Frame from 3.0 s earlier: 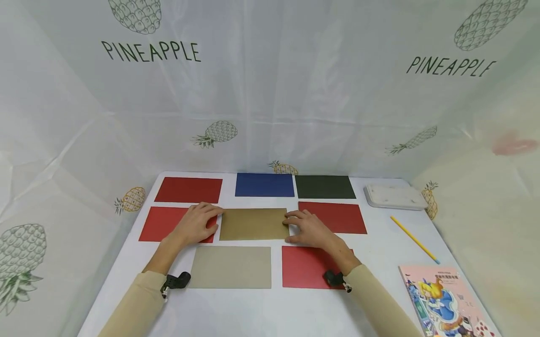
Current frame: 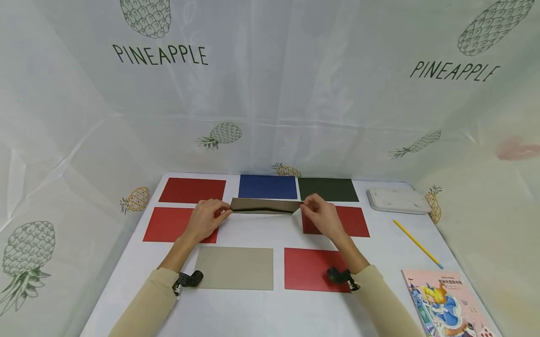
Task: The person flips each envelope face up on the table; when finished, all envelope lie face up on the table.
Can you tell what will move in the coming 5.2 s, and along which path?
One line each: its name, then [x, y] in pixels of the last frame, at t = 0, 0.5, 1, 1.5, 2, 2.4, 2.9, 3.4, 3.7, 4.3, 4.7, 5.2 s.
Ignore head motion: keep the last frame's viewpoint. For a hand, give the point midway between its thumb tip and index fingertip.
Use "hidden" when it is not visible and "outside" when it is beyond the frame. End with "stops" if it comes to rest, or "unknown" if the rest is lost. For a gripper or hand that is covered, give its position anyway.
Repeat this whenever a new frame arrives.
gold envelope: [266, 206] [264, 209] [265, 215] [265, 218] stops
left hand: [230, 214] [230, 208] [233, 217] [234, 220] [234, 221] [234, 222] [232, 225] [228, 227] [229, 226] [221, 233] [204, 242] [198, 251]
right hand: [305, 210] [296, 212] [295, 218] [296, 222] [296, 225] [296, 226] [294, 228] [293, 227] [294, 227] [284, 241] [270, 273] [270, 275]

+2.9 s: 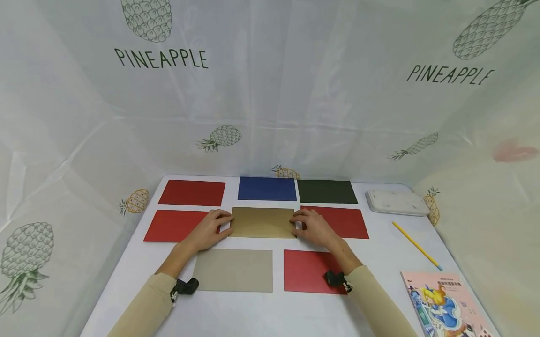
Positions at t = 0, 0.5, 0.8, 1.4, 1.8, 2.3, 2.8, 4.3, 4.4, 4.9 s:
left hand: [232, 227] [227, 229] [229, 228] [221, 235] [203, 243] [197, 253] [200, 256] [199, 258] [198, 257] [196, 249]
right hand: [293, 229] [293, 229] [293, 229] [283, 243] [270, 275] [269, 277] [269, 276] [269, 282] stops

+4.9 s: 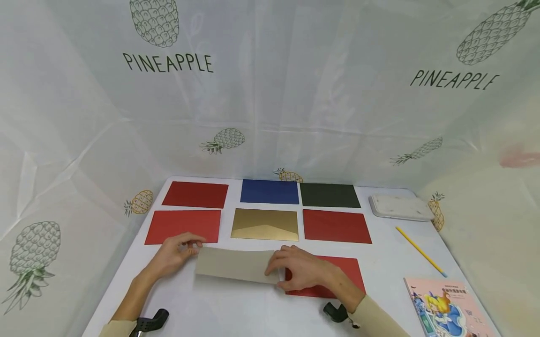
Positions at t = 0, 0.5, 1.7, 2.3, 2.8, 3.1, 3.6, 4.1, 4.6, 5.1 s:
beige envelope: [237, 265] [236, 252] [242, 259] [241, 260] [241, 264] [240, 266] stops
left hand: [199, 250] [197, 244] [204, 252] [206, 258] [207, 262] [207, 263] [207, 265] [208, 264] [208, 263] [241, 260]
right hand: [273, 286] [276, 265] [273, 254] [271, 254] [271, 255] [272, 259] [272, 260] [273, 261] [273, 261] [318, 257]

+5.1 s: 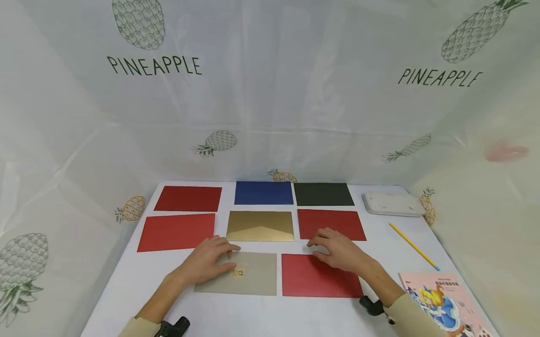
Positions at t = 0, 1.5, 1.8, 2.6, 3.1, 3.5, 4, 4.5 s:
red envelope: [321, 275] [321, 274] [320, 273] [320, 267] [318, 267] [316, 259] [317, 259] [320, 261]
left hand: [237, 263] [290, 281] [289, 281] [285, 273] [285, 269] [285, 267] [284, 257] [287, 261]
right hand: [313, 256] [350, 279] [347, 284] [353, 279] [355, 272] [353, 258] [349, 251] [348, 252]

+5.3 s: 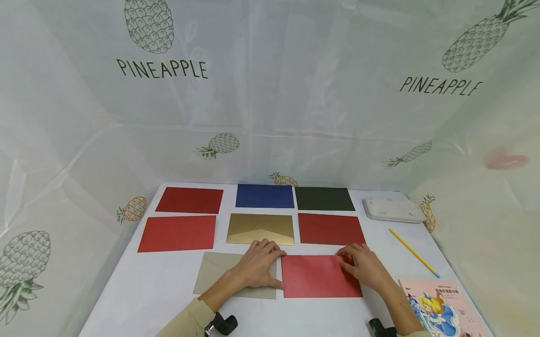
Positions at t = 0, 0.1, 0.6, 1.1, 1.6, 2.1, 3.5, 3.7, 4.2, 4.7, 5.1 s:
left hand: [287, 275] [287, 276] [287, 276] [287, 275] [287, 275] [288, 273] [305, 222] stops
right hand: [343, 264] [343, 264] [343, 266] [343, 267] [343, 267] [343, 266] [359, 242] stops

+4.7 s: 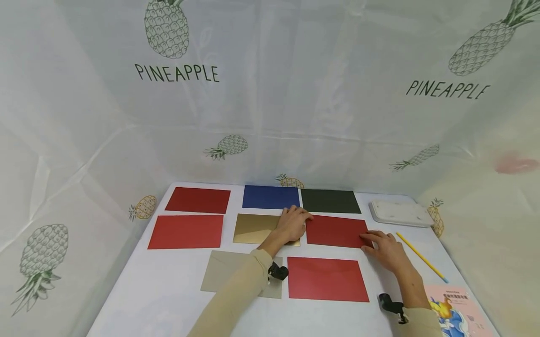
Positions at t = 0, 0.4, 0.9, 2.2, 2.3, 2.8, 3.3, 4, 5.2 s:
right hand: [367, 245] [366, 246] [367, 246] [381, 243] [383, 243] [383, 239] [382, 232] [374, 235] [372, 242]

